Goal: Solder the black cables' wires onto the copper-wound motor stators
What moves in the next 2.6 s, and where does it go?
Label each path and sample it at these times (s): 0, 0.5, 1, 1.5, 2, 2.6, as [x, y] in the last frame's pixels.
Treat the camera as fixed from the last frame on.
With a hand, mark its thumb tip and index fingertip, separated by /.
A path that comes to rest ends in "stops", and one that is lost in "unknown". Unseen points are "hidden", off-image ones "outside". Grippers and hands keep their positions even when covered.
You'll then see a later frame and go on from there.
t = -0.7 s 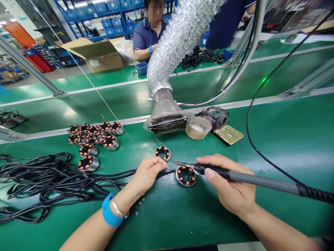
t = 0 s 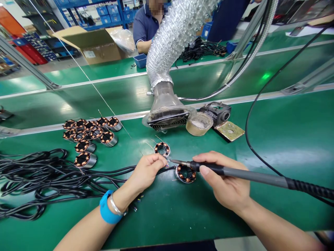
grey and black soldering iron: [230, 172] [222, 197] [231, 195] [233, 195] [194, 182] [198, 180]
left hand: [168, 160]/[167, 167] [168, 161]/[167, 167] [168, 162]/[167, 167] [167, 162]/[167, 167] [172, 169]/[168, 176] [171, 168]/[166, 174]
right hand: [201, 165]/[196, 162] [197, 182]/[188, 176] [205, 181]/[194, 174] [205, 179]/[197, 169] [178, 168]/[169, 168] [181, 171]/[173, 165]

